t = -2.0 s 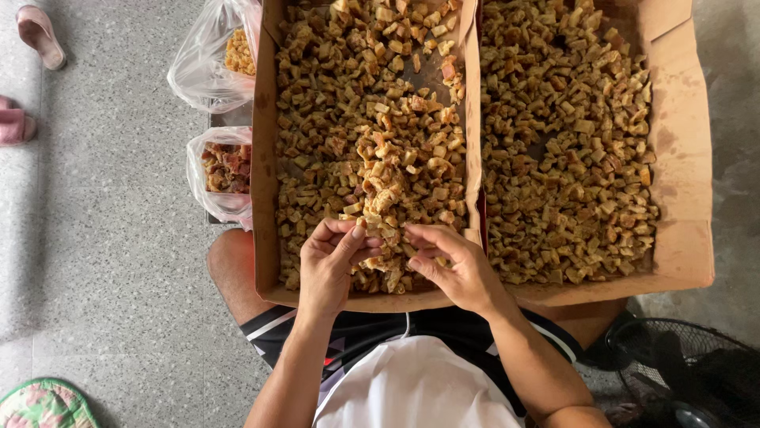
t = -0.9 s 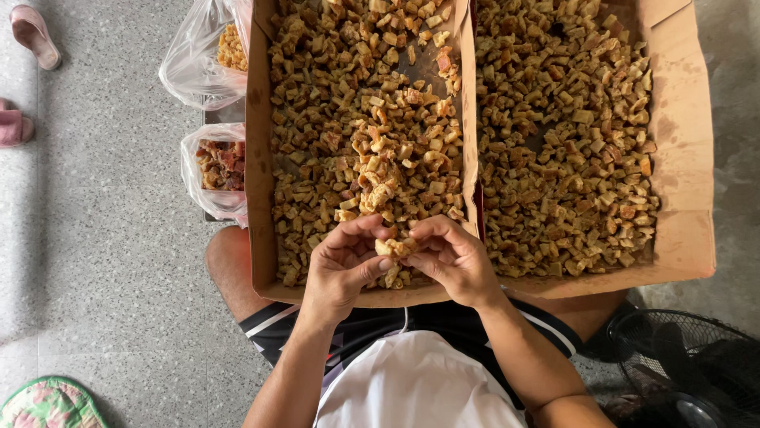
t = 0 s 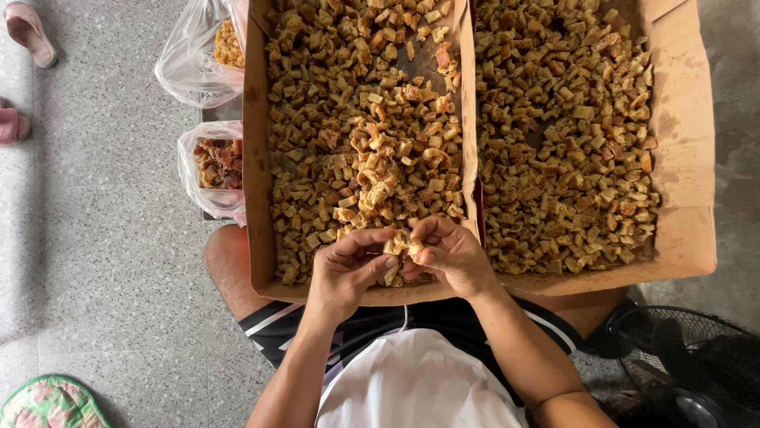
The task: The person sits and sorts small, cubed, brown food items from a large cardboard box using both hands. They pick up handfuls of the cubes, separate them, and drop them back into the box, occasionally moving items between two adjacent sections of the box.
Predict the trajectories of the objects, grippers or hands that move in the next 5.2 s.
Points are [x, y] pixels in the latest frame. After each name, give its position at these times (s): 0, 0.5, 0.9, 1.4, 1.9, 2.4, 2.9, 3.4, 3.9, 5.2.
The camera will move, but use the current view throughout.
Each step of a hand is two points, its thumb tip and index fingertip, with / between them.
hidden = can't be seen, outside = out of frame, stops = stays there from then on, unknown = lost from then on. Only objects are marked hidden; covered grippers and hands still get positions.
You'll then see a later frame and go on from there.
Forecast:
clump of golden-brown food cubes: [379, 191] [379, 191] [379, 191] [379, 191] [379, 191] [399, 220] [398, 235] [397, 228] [395, 234] [397, 228]
left hand: [391, 262]/[390, 236] [390, 256]/[389, 236] [398, 262]/[396, 241] [395, 256]/[395, 227] [382, 216]/[365, 187] [388, 230]/[395, 211] [390, 247]/[389, 227] [391, 236]/[392, 215] [397, 244]/[395, 225] [379, 226]/[391, 214]
right hand: [426, 253]/[416, 237] [431, 231]/[409, 234] [411, 241]/[400, 241] [423, 219]/[401, 225] [531, 177]/[544, 152] [427, 234]/[411, 205] [422, 230]/[412, 225] [424, 231]/[412, 222] [417, 233]/[408, 223] [412, 235]/[400, 219]

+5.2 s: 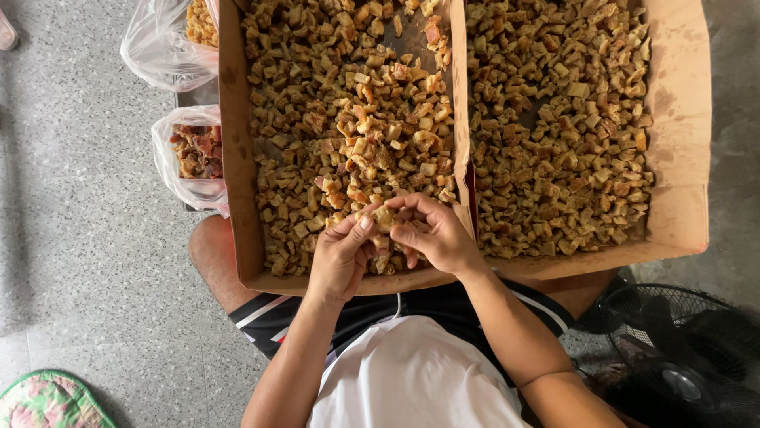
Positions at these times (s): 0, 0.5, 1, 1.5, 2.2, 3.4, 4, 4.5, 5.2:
clump of golden-brown food cubes: [385, 220] [390, 226] [382, 219] [389, 226] [387, 226] [390, 220] [396, 225] [403, 230] [393, 239]
left hand: [366, 218]/[379, 205] [375, 222]/[387, 208] [369, 218]/[378, 209] [381, 235]/[385, 218] [397, 231]/[390, 214] [371, 228]/[371, 205] [371, 224]/[382, 217] [375, 233]/[381, 209] [390, 251]/[377, 214]
right hand: [400, 228]/[388, 211] [401, 220]/[388, 205] [407, 230]/[391, 209] [407, 236]/[398, 234] [411, 216]/[391, 217] [401, 232]/[395, 204] [411, 222]/[398, 211] [432, 212]/[417, 212] [393, 243]/[386, 231]

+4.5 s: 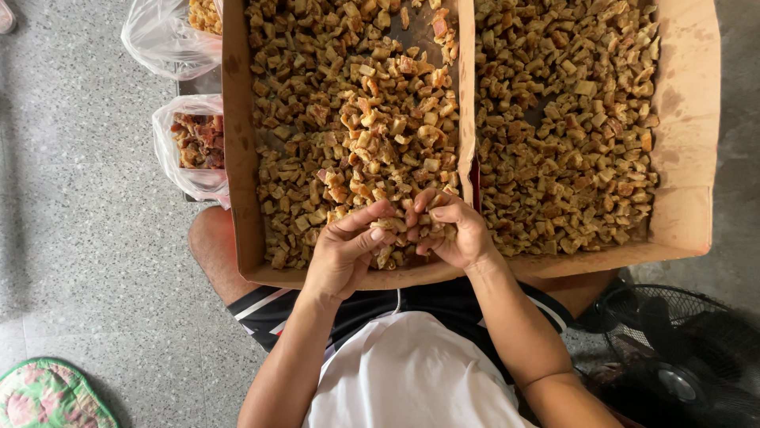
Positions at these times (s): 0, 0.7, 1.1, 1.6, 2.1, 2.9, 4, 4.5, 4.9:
large clump of brown food cubes: hidden hidden hidden hidden hidden [387, 201] [383, 209] [389, 219] [391, 219]
left hand: [379, 228]/[384, 204] [392, 247]/[380, 209] [374, 233]/[363, 201] [369, 252]/[409, 190] [371, 250]/[361, 204] [383, 217]/[370, 179] [370, 207]/[373, 202] [384, 224]/[388, 207] [378, 225]/[381, 207]
right hand: [436, 208]/[421, 208] [396, 239]/[388, 226] [423, 203]/[398, 211] [424, 194]/[397, 195] [573, 149]/[603, 126] [396, 219]/[399, 188] [417, 212]/[409, 207] [409, 221]/[399, 213] [415, 215]/[406, 213]

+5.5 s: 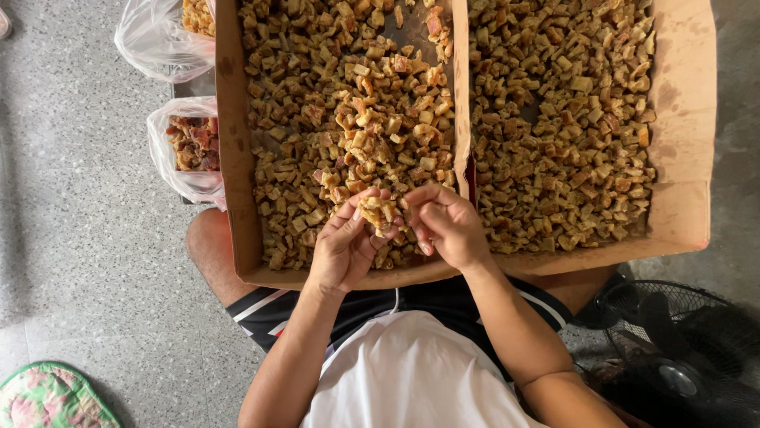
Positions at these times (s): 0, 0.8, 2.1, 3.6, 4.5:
large clump of brown food cubes: [379, 214] [376, 218] [383, 220] [389, 226] [404, 222]
left hand: [359, 212]/[374, 191] [367, 225]/[377, 195] [360, 213]/[375, 196] [374, 221]/[386, 205] [385, 224]/[391, 210]
right hand: [425, 209]/[408, 202] [438, 212]/[414, 202] [417, 217]/[405, 211] [401, 236]/[393, 231] [422, 214]/[412, 212]

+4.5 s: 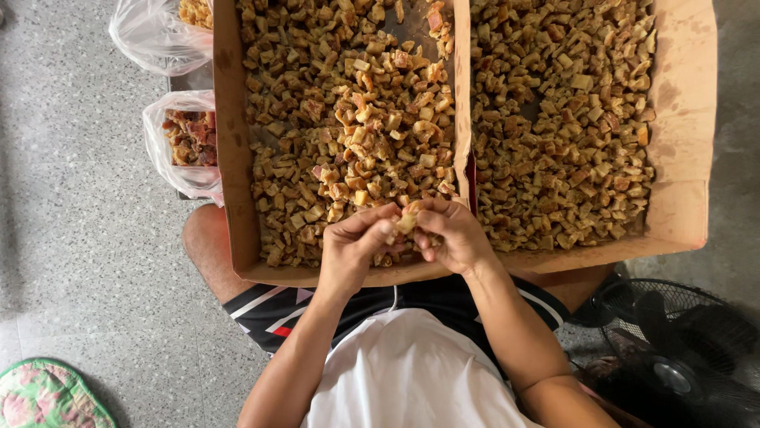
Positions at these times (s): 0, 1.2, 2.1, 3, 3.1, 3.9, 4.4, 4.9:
large clump of brown food cubes: [405, 221] [419, 227] [410, 238] [412, 223] [409, 222] [397, 221] [399, 224] [415, 229]
left hand: [386, 223]/[392, 208] [411, 249]/[406, 211] [391, 228]/[410, 225] [403, 229]/[405, 210] [400, 220]/[402, 203] [318, 195]/[373, 179] [332, 206]/[372, 179] [402, 237]/[408, 220]
right hand: [423, 213]/[413, 211] [439, 229]/[426, 222] [426, 216]/[424, 240] [421, 223]/[410, 220] [420, 224]/[405, 219] [428, 204]/[419, 196] [403, 225]/[389, 229] [433, 206]/[412, 242]

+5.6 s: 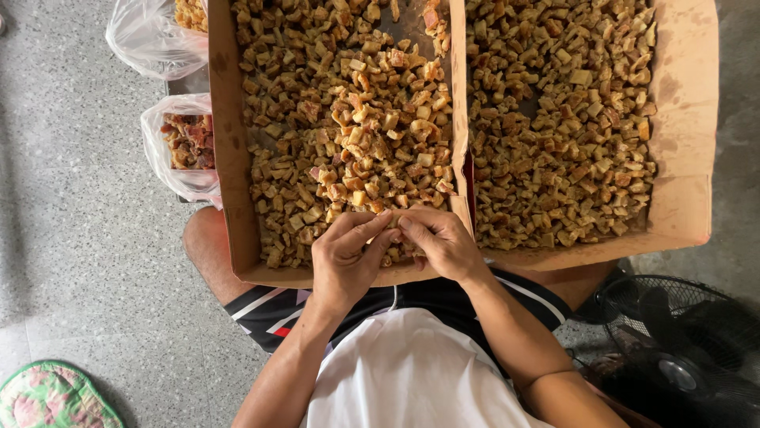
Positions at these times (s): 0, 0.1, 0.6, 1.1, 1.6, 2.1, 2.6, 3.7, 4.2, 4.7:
large clump of brown food cubes: [398, 224] [396, 221] [417, 243] hidden hidden hidden hidden hidden hidden hidden
chunk of stuck-together brown food cubes: hidden hidden hidden hidden hidden hidden [375, 191] [380, 215] [388, 219] [382, 223]
left hand: [392, 233]/[389, 214] [389, 227]/[389, 213] [407, 245]/[408, 217] [331, 208]/[322, 179] [379, 214]/[351, 186] [353, 193]/[339, 171] [382, 209]/[363, 176] [389, 234]/[385, 219] [387, 237]/[379, 205] [381, 241]/[371, 217]
right hand: [405, 221]/[388, 216] [403, 222]/[385, 212] [426, 203]/[389, 215] [527, 153]/[537, 136] [383, 172]/[380, 142] [386, 216]/[388, 195] [406, 213]/[398, 186] [399, 213]/[382, 207] [427, 204]/[399, 206] [405, 228]/[390, 213]

